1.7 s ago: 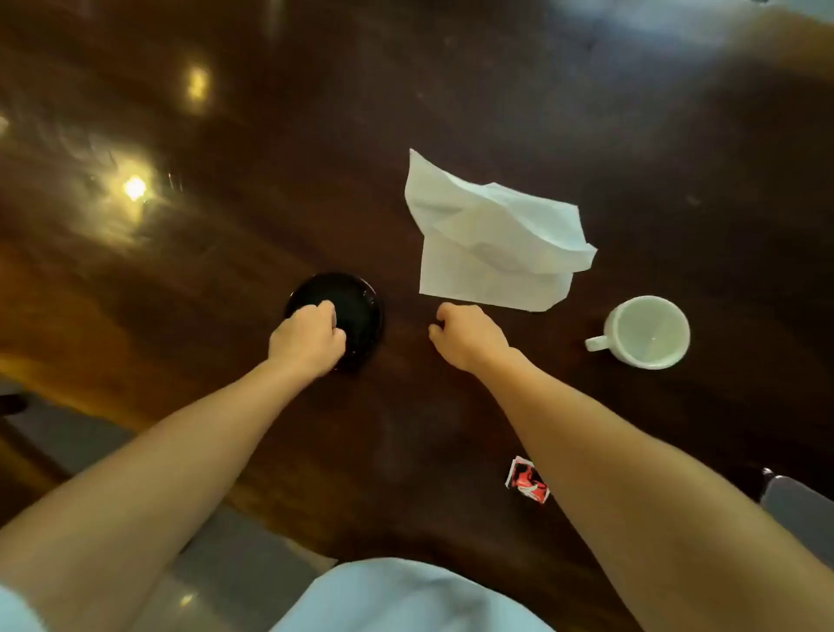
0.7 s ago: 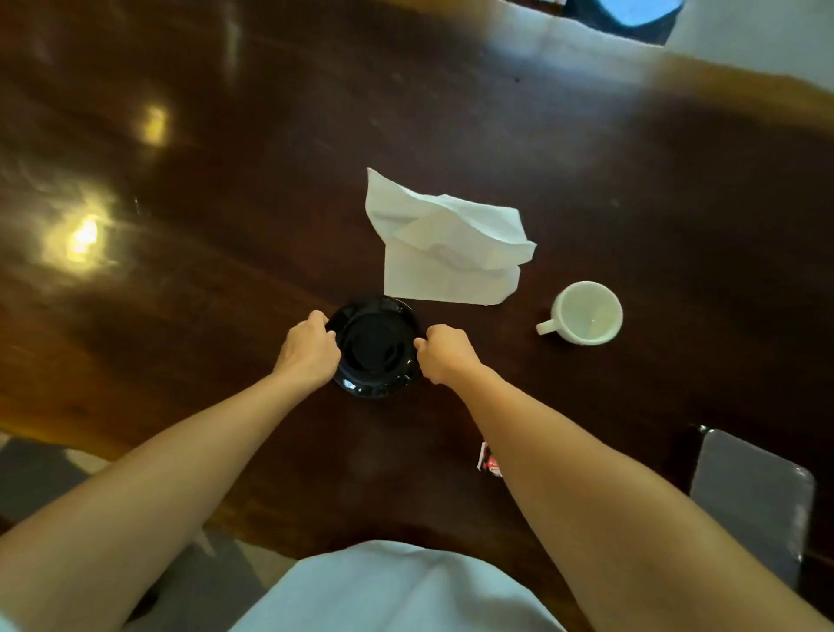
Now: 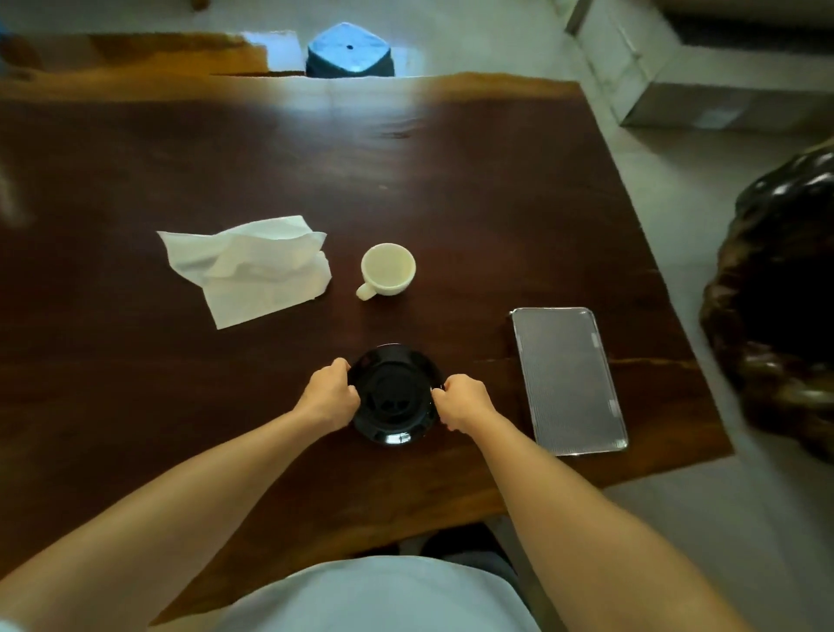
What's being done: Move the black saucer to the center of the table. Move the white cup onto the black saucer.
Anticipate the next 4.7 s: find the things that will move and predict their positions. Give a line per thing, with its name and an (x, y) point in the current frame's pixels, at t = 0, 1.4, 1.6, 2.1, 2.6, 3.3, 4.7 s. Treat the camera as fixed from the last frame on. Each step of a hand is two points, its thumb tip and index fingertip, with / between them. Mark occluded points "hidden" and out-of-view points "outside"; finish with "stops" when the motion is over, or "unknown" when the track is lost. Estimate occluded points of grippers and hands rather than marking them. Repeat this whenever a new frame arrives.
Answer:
black saucer: (395, 394) (473, 406) (477, 401) stops
white cup: (387, 268) (387, 268) (387, 268) (387, 268) (387, 268) (387, 268) (401, 351)
left hand: (351, 386)/(351, 376) (446, 419)/(428, 396) (440, 428)/(432, 396) (432, 391)/(429, 378) (311, 327)/(313, 330) (332, 304)/(338, 298) (387, 379)/(378, 343)
right hand: (434, 390)/(440, 396) (513, 443)/(525, 428) (511, 442)/(526, 424) (512, 412)/(508, 397) (363, 320)/(358, 324) (385, 316)/(382, 319) (399, 391)/(417, 344)

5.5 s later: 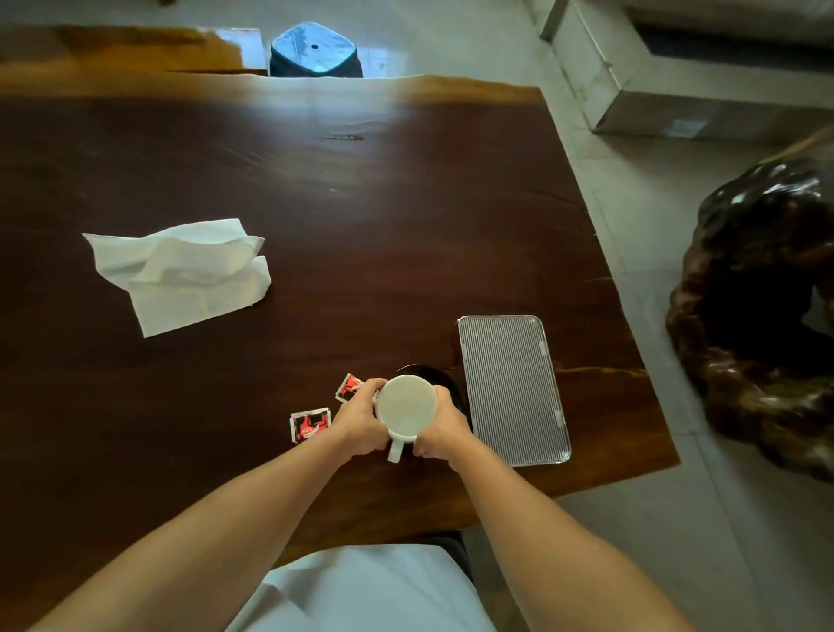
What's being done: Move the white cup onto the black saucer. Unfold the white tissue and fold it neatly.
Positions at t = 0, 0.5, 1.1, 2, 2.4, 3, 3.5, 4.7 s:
white cup: (405, 407) (431, 399) (429, 400) (423, 404) stops
white tissue: (186, 271) (186, 271) (186, 271) (186, 271) (186, 271) (188, 268) (198, 282) (223, 322)
left hand: (387, 442)/(390, 386) (430, 425)/(414, 383) (418, 433)/(405, 390) (363, 402)/(359, 389) (277, 385)/(279, 379) (175, 336)/(166, 315) (169, 349)/(172, 342) (31, 152)/(41, 158)
right hand: (411, 451)/(426, 391) (443, 433)/(449, 384) (448, 438)/(438, 384) (435, 371)/(437, 372) (334, 359)/(337, 365) (264, 305)/(261, 282) (269, 309)/(259, 299) (278, 275)/(280, 289)

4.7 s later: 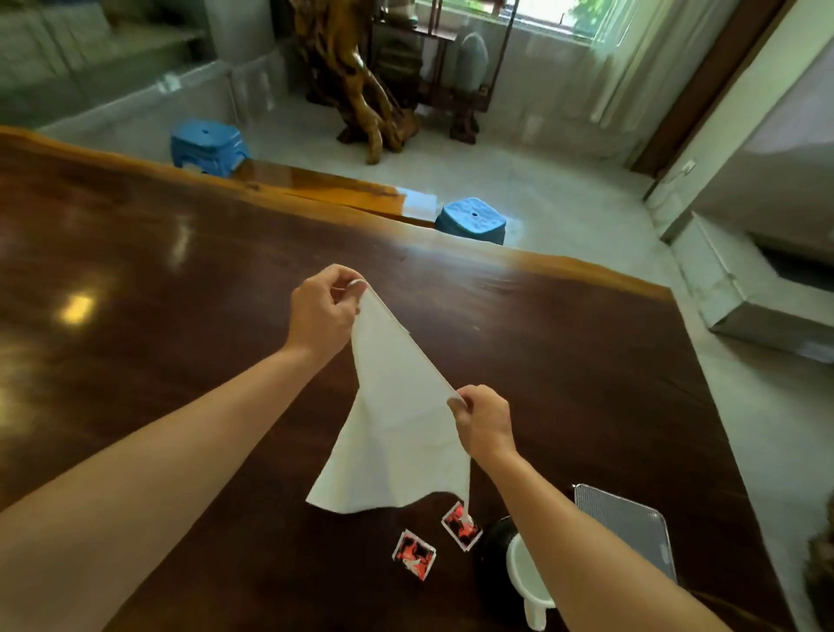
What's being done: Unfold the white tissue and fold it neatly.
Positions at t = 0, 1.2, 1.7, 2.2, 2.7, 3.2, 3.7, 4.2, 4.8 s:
white tissue: (397, 420) (398, 254) (377, 361) (365, 472) (358, 446) (362, 440) (360, 437) (356, 433) (348, 436)
left hand: (362, 281)/(363, 285) (255, 111)/(256, 109) (252, 379)/(254, 376) (256, 486)/(255, 484) (251, 411)/(252, 418) (261, 393)/(261, 406) (251, 400)/(245, 409) (252, 406)/(246, 411) (245, 441)/(228, 441)
right hand: (453, 395)/(450, 407) (568, 187)/(555, 184) (515, 403)/(505, 405) (505, 486)/(495, 491) (462, 402)/(460, 403) (456, 390)/(455, 394) (452, 403)/(462, 402) (460, 420)/(474, 423) (442, 450)/(450, 455)

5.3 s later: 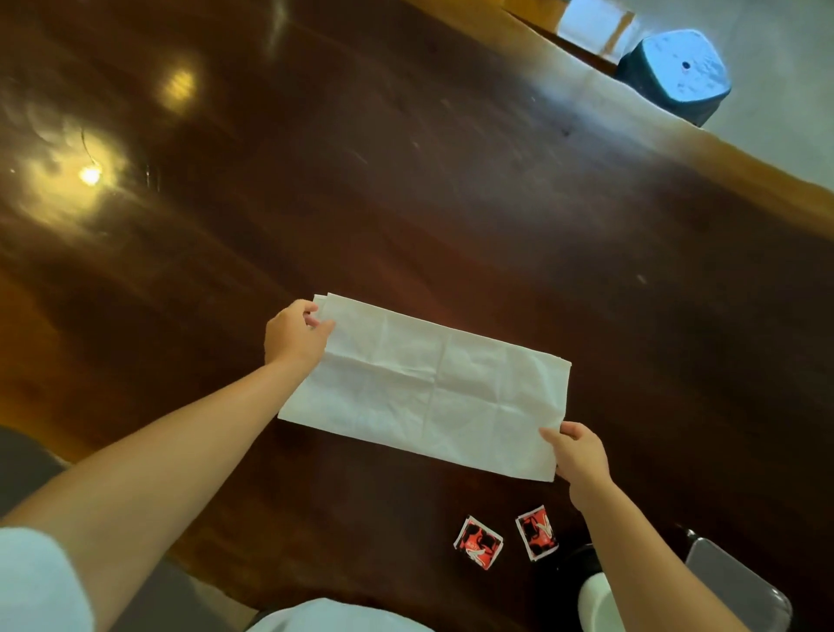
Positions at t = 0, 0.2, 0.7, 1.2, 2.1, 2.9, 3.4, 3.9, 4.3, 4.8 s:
white tissue: (433, 387) (433, 385) (435, 387) (426, 385) (423, 403) (494, 425) (499, 414) stops
left hand: (329, 318)/(314, 308) (341, 329)/(319, 308) (323, 315)/(315, 321) (313, 316)/(304, 319) (298, 423)/(268, 397) (401, 477)/(430, 435) (461, 402)/(459, 409) (419, 371)/(417, 355) (496, 359)/(514, 339) (515, 350)/(524, 354)
right hand: (542, 429)/(549, 426) (548, 397)/(561, 393) (560, 373)/(556, 371) (554, 368)/(555, 367) (534, 481)/(530, 477) (548, 425)/(536, 431) (486, 457)/(478, 449) (468, 497)/(462, 493) (555, 446)/(576, 423) (571, 422)/(561, 421)

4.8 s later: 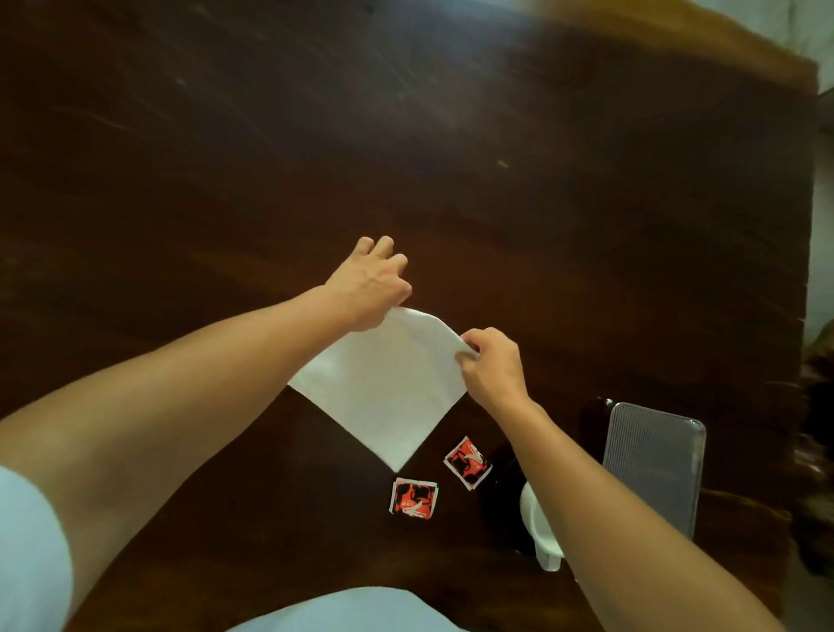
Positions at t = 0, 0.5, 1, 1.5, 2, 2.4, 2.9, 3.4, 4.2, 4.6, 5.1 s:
white tissue: (386, 375) (399, 352) (400, 356) (398, 347) (388, 371) (387, 394) (376, 432) (374, 434) (376, 433) (369, 445) (393, 446)
left hand: (383, 296)/(397, 296) (333, 324)/(353, 314) (344, 338)/(361, 314) (374, 347)/(376, 295) (363, 420)/(343, 361) (364, 510)/(370, 445) (355, 505)/(371, 445) (345, 411)/(350, 374) (363, 442)/(362, 380) (357, 439)/(363, 396) (377, 408)/(378, 428)
right hand: (466, 347)/(457, 350) (476, 365)/(472, 347) (441, 379)/(454, 348) (384, 375)/(413, 332) (423, 355)/(444, 307) (411, 339)/(426, 318) (408, 423)/(391, 410) (356, 490)/(370, 432) (367, 445)/(399, 394) (374, 437)/(389, 406) (433, 426)/(425, 420)

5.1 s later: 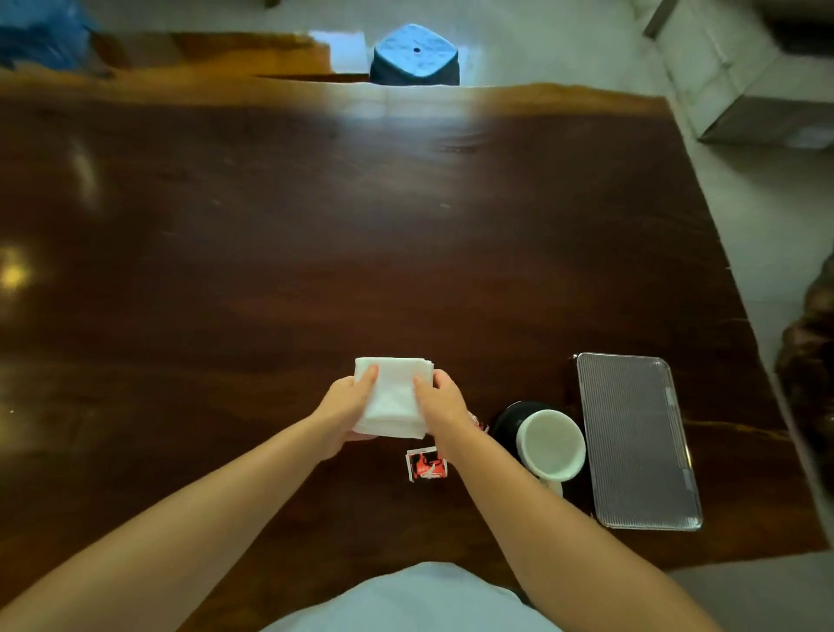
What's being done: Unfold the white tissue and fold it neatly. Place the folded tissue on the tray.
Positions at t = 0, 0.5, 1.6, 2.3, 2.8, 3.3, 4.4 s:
white tissue: (392, 396) (439, 394) (680, 408) (694, 389) (686, 406) (711, 420) (636, 387)
left hand: (374, 364)/(378, 384) (398, 360)/(413, 380) (659, 395)/(667, 409) (671, 368)/(675, 362) (662, 363)/(659, 363) (691, 376)/(678, 383) (614, 376)/(616, 353)
right hand: (419, 374)/(415, 376) (479, 359)/(470, 376) (704, 412)/(690, 398) (711, 391)/(706, 369) (694, 384)/(693, 372) (718, 378)/(716, 377) (644, 371)/(643, 354)

